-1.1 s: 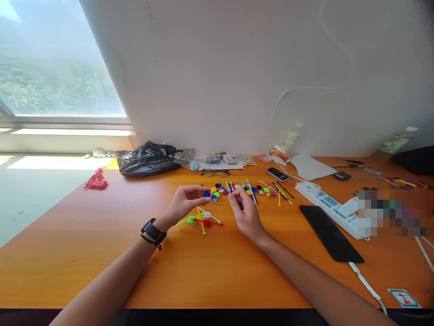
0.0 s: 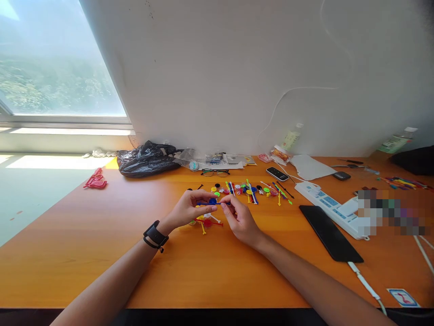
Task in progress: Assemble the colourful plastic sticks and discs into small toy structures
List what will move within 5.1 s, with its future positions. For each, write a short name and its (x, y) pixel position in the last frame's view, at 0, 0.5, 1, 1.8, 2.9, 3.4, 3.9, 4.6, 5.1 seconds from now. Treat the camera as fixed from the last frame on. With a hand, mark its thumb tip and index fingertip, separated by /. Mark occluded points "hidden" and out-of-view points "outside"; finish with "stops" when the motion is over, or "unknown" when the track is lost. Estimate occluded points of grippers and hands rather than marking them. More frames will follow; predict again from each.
blue plastic disc: (212, 202) (212, 202) (214, 205) (211, 197) (192, 179) stops
blue plastic stick: (212, 204) (213, 203) (212, 207) (211, 198) (193, 180) stops
left hand: (218, 208)/(219, 200) (217, 206)/(218, 200) (211, 197)/(217, 199) (210, 197)/(209, 195) (190, 177)/(191, 178) stops
right hand: (222, 205)/(221, 208) (222, 207)/(218, 207) (223, 203)/(220, 206) (228, 210)/(224, 188) (230, 206)/(234, 230) stops

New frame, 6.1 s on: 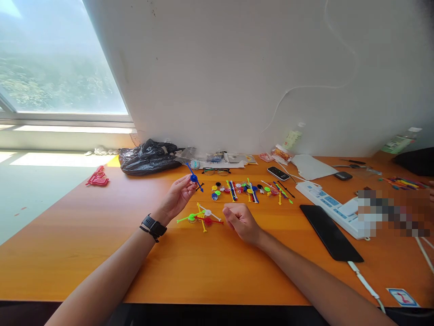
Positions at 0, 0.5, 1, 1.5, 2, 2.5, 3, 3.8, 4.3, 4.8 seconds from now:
blue plastic disc: (194, 178) (194, 178) (195, 180) (213, 195) (222, 199) (218, 210) (215, 215) stops
blue plastic stick: (195, 177) (195, 178) (196, 180) (213, 196) (221, 200) (217, 212) stops
left hand: (191, 177)/(191, 176) (192, 177)/(192, 177) (193, 178)/(194, 177) (209, 195)/(210, 192) (194, 185)/(194, 182) (194, 190)/(195, 184) (195, 190)/(195, 185) (196, 192)/(197, 186) (198, 193)/(200, 195) (194, 192)/(196, 195)
right hand: (224, 209)/(234, 229) (223, 210)/(235, 229) (222, 209)/(232, 228) (219, 204)/(219, 204) (229, 193)/(229, 196) (222, 201)/(223, 203) (218, 203)/(215, 206) (220, 199)/(218, 202) (223, 195)/(222, 199) (224, 195)/(222, 200)

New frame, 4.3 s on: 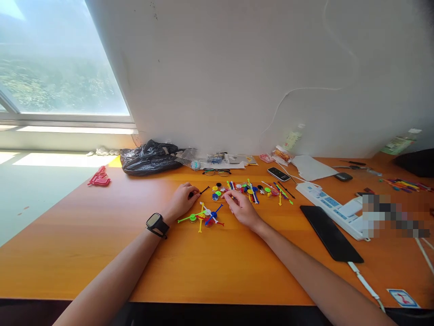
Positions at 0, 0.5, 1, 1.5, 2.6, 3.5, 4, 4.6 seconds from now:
black plastic disc: (191, 194) (190, 193) hidden hidden (200, 190) (204, 192) (209, 190) (213, 195)
black plastic stick: (203, 191) (194, 186) (194, 186) (206, 203) (228, 186) (220, 191) (219, 194) (217, 197)
left hand: (199, 194)/(200, 196) (195, 193)/(197, 196) (195, 185)/(192, 183) (209, 201)/(202, 196) (200, 182)/(201, 188) (207, 188)/(203, 190) (206, 189)/(208, 185) (211, 196)/(214, 193)
right hand: (224, 195)/(222, 200) (225, 195)/(223, 200) (226, 195)/(224, 198) (223, 208)/(216, 193) (231, 196)/(229, 204) (229, 197)/(223, 198) (228, 198)/(224, 199) (227, 201)/(219, 198)

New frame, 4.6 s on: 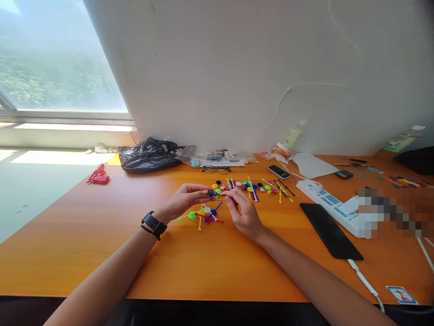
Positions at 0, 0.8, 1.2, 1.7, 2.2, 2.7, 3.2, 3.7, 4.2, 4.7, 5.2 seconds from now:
left hand: (211, 194)/(213, 191) (215, 200)/(215, 195) (215, 200)/(216, 195) (211, 200)/(212, 197) (209, 196)/(208, 194) (209, 194)/(206, 191) (209, 195)/(208, 192) (209, 195)/(209, 191) (209, 195)/(210, 191) (210, 201)/(210, 194) (208, 206)/(208, 193)
right hand: (227, 199)/(219, 196) (224, 203)/(215, 197) (224, 200)/(217, 197) (225, 199)/(221, 194) (220, 210)/(218, 190) (225, 206)/(236, 223) (223, 206)/(228, 216) (221, 206)/(224, 211) (223, 203)/(225, 208) (227, 199)/(227, 202) (227, 199)/(227, 200)

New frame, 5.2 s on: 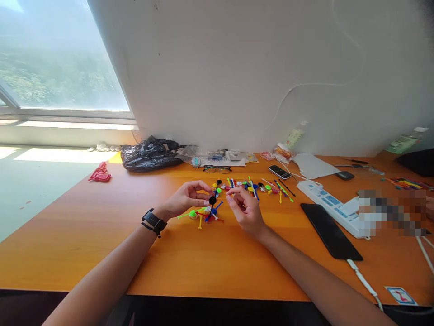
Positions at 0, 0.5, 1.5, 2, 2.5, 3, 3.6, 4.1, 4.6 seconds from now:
black plastic disc: (213, 200) (214, 203) (215, 215) (215, 224) (214, 224) (212, 218) (214, 221) hidden hidden
black plastic stick: (214, 201) (214, 205) (216, 218) (218, 229) (216, 230) (212, 221) (215, 225) (223, 235) (223, 235)
green stick-and-disc toy: (193, 214) (193, 214) (193, 214) (193, 214) (193, 214) (191, 214) (197, 228) (208, 230) (207, 224)
yellow stick-and-disc toy: (201, 212) (201, 212) (201, 212) (201, 212) (201, 212) (198, 211) (201, 221) hidden hidden
left hand: (209, 205)/(209, 192) (211, 209)/(210, 195) (209, 191)/(206, 193) (214, 212)/(212, 211) (213, 202)/(215, 204) (209, 188)/(216, 199) (207, 186)/(218, 193) (211, 190)/(219, 196) (189, 176)/(188, 178)
right hand: (228, 198)/(227, 199) (219, 207)/(218, 209) (213, 217)/(220, 224) (214, 226)/(222, 231) (214, 230)/(220, 233) (213, 215)/(216, 222) (204, 244)/(205, 203) (206, 246)/(203, 205) (206, 258)/(200, 215)

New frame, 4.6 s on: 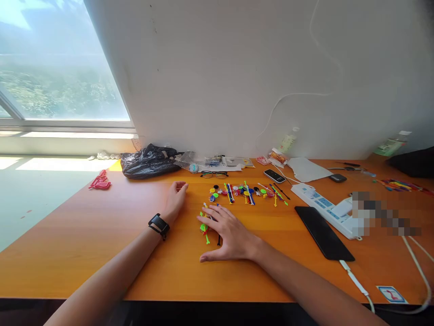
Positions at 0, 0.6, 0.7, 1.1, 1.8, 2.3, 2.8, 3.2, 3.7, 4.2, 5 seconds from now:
black plastic stick: (219, 239) (219, 238) (220, 237) (220, 229) stops
clear plastic bag: (186, 159) (195, 155) (194, 153) (189, 155) (218, 194) (211, 193) (208, 204) (197, 204) (196, 197) (187, 194) (185, 164)
left hand: (187, 182)/(186, 184) (199, 156)/(198, 155) (197, 152)/(197, 151) (185, 134)/(181, 131) (221, 196)/(217, 202) (206, 186)/(203, 197) (208, 200)/(202, 208) (196, 199)/(188, 209) (196, 187)/(194, 194) (189, 181)/(190, 188) (159, 167)/(181, 166)
right hand: (203, 262)/(197, 220) (205, 257)/(198, 214) (204, 255)/(199, 213) (208, 235)/(206, 204) (224, 196)/(223, 202) (213, 210)/(212, 209) (234, 184)/(224, 188) (213, 186)/(212, 187) (210, 190)/(200, 171) (204, 188)/(198, 180) (199, 171)/(196, 172)

